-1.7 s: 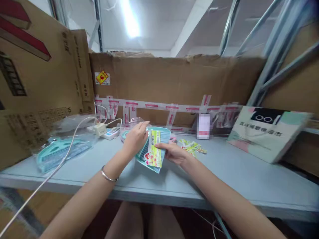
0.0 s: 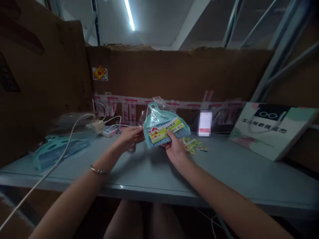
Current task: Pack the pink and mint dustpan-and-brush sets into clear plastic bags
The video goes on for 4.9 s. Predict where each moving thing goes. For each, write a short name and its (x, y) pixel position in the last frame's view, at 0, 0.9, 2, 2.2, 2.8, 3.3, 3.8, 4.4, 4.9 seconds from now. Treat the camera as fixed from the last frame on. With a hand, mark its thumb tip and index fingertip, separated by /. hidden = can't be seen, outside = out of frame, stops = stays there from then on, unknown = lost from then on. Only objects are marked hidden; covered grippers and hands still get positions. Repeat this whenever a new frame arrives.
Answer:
mint dustpan-and-brush set with label: (163, 127) (160, 127) (160, 127) (156, 125) (150, 128) (150, 127) (152, 126) (153, 122) (152, 127)
clear plastic bag: (159, 118) (158, 120) (159, 121) (155, 121) (150, 126) (150, 128) (152, 127) (153, 126) (152, 129)
left hand: (148, 127)/(145, 132) (152, 130)/(147, 128) (154, 136)/(155, 132) (150, 133)/(150, 130) (143, 131)/(145, 130) (143, 130)/(142, 132) (145, 132)/(143, 131) (143, 128)/(136, 133) unknown
right hand: (166, 130)/(170, 128) (164, 130)/(166, 127) (166, 129)/(167, 127) (164, 127)/(162, 131) (163, 136)/(163, 132) (165, 134)/(164, 136) (164, 133)/(164, 133) (164, 131)/(167, 134) (162, 137)/(163, 126)

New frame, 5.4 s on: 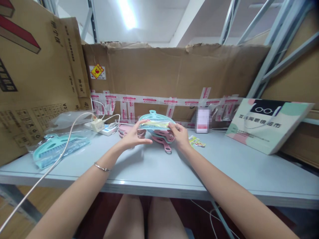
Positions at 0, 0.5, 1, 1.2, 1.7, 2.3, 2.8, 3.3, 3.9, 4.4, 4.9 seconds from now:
mint dustpan-and-brush set with label: (156, 122) (156, 111) (154, 119) (155, 122) (153, 123) (151, 121) (186, 120) (241, 147) (239, 149) stops
clear plastic bag: (156, 123) (156, 114) (154, 121) (155, 124) (153, 125) (151, 123) (186, 123) (242, 149) (241, 153) stops
pink dustpan: (125, 129) (125, 129) (125, 129) (125, 129) (125, 129) (125, 129) (125, 129) (125, 129) (129, 124) (147, 144) (148, 137)
left hand: (151, 137)/(147, 121) (142, 122)/(140, 122) (146, 132)/(145, 128) (146, 132)/(145, 129) (144, 130)/(142, 128) (142, 125)/(140, 126) (141, 120)/(140, 120) (128, 120)/(132, 121) (121, 119)/(123, 121) (124, 114)/(125, 115) (143, 130)/(142, 125)
right hand: (169, 123)/(168, 127) (172, 122)/(182, 110) (164, 131)/(165, 124) (159, 136)/(164, 123) (165, 136)/(161, 125) (162, 130)/(163, 122) (203, 121)/(204, 122) (259, 145)/(269, 151) (217, 111)/(213, 109) (154, 128)/(153, 126) (163, 124)/(161, 129)

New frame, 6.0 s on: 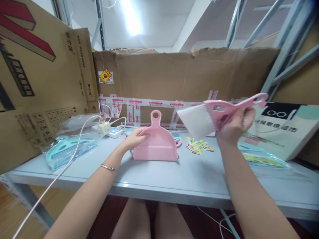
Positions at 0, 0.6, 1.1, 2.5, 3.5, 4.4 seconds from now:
pink dustpan: (156, 143) (157, 145) (162, 144) (154, 139) stops
pink hand brush: (222, 114) (159, 143) (162, 143) (153, 137) stops
yellow-green label card: (200, 144) (200, 144) (200, 144) (200, 144) (200, 146) (159, 140)
left hand: (150, 136)/(154, 131) (156, 135)/(159, 132) (160, 139)/(161, 134) (150, 132)/(148, 129) (151, 132)/(149, 130) (152, 133)/(151, 132)
right hand: (241, 106)/(227, 104) (163, 130)/(166, 130) (162, 127)/(164, 133) (198, 139)/(204, 142) (203, 142)/(207, 142) (162, 137)/(163, 131)

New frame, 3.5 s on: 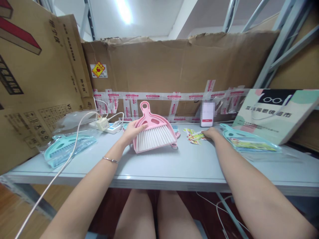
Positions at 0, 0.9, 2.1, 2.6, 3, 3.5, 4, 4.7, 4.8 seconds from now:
pink dustpan: (154, 131) (153, 133) (150, 124) (158, 124) (158, 127) (158, 127) (156, 130) stops
pink hand brush: (153, 130) (151, 131) (150, 123) (157, 123) (157, 126) (158, 126) (156, 130) stops
yellow-green label card: (197, 135) (156, 129) (151, 123) (160, 123) (164, 123) (167, 120) (169, 123) (163, 124) (161, 126)
clear plastic bag: (74, 120) (74, 120) (74, 120) (74, 120) (74, 120) (92, 100) (136, 105) (150, 109) (151, 112)
left hand: (149, 125)/(147, 123) (150, 126)/(149, 126) (148, 123)/(143, 118) (148, 120)/(144, 117) (81, 99)/(77, 100) (83, 95)/(80, 99) (126, 102)/(126, 103) (147, 118)/(146, 120) (150, 121)/(150, 122)
right hand: (201, 132)/(204, 132) (160, 129)/(161, 123) (171, 117)/(182, 115) (161, 123)/(161, 121) (162, 124)/(163, 122) (162, 123)/(163, 120) (163, 126)/(159, 123) stops

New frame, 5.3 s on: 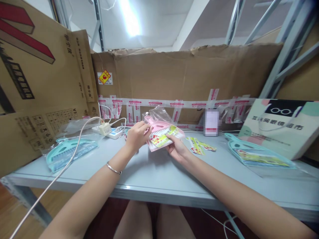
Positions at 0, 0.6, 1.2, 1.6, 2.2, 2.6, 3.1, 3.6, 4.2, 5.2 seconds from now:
pink dustpan: (162, 133) (167, 130) (168, 129) (164, 130) (158, 131) (156, 132) (155, 127) (153, 130) (155, 132) (157, 124)
pink hand brush: (161, 133) (165, 129) (167, 129) (163, 130) (157, 130) (156, 131) (155, 127) (153, 130) (155, 131) (157, 123)
yellow-green label card: (164, 136) (169, 135) (170, 134) (166, 135) (161, 131) (158, 133) (157, 130) (155, 133) (156, 133) (160, 128)
clear plastic bag: (159, 121) (164, 121) (163, 121) (159, 123) (156, 127) (156, 132) (155, 130) (153, 133) (155, 134) (157, 126)
left hand: (151, 127)/(150, 130) (156, 133)/(155, 132) (152, 127)/(151, 129) (150, 134)/(151, 136) (148, 138)/(149, 137) (145, 136)/(146, 139) (148, 138)/(146, 139) (144, 135)/(142, 140) (145, 134)/(140, 140) (147, 135)/(143, 136)
right hand: (166, 135)/(166, 130) (168, 132)/(169, 128) (170, 131)/(172, 129) (167, 133)/(169, 129) (168, 142)/(170, 146) (168, 137)/(166, 131) (166, 134)/(169, 137) (165, 136)/(166, 137) (170, 132)/(168, 132) (171, 132)/(173, 133)

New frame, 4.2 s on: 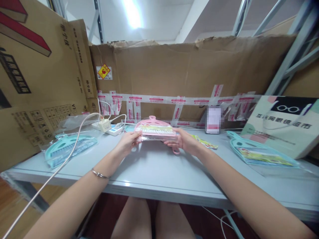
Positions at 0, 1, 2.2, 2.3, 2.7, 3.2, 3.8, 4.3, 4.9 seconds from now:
pink dustpan: (155, 129) (158, 121) (160, 122) (159, 122) (184, 115) (274, 150) (260, 148) stops
pink hand brush: (155, 128) (158, 120) (160, 122) (159, 122) (184, 114) (273, 148) (259, 146) stops
yellow-green label card: (156, 129) (161, 125) (161, 130) (161, 130) (184, 120) (275, 151) (263, 152) stops
clear plastic bag: (155, 131) (158, 123) (160, 124) (159, 124) (184, 117) (276, 154) (262, 151) stops
mint dustpan: (130, 129) (130, 129) (130, 129) (130, 129) (130, 129) (130, 129) (139, 133) (138, 131) (140, 136)
left hand: (145, 131)/(140, 137) (147, 132)/(143, 132) (149, 133)/(146, 127) (149, 132)/(146, 127) (146, 129)/(143, 126) (145, 129)/(144, 127) (131, 122)/(134, 123) (130, 133)/(129, 133) (133, 107)/(132, 101)
right hand: (171, 129)/(168, 129) (172, 129)/(174, 131) (171, 129)/(173, 124) (171, 127)/(172, 123) (198, 115)/(198, 113) (291, 141)/(307, 147) (267, 142)/(293, 153) (309, 139)/(312, 138) (259, 119)/(264, 113)

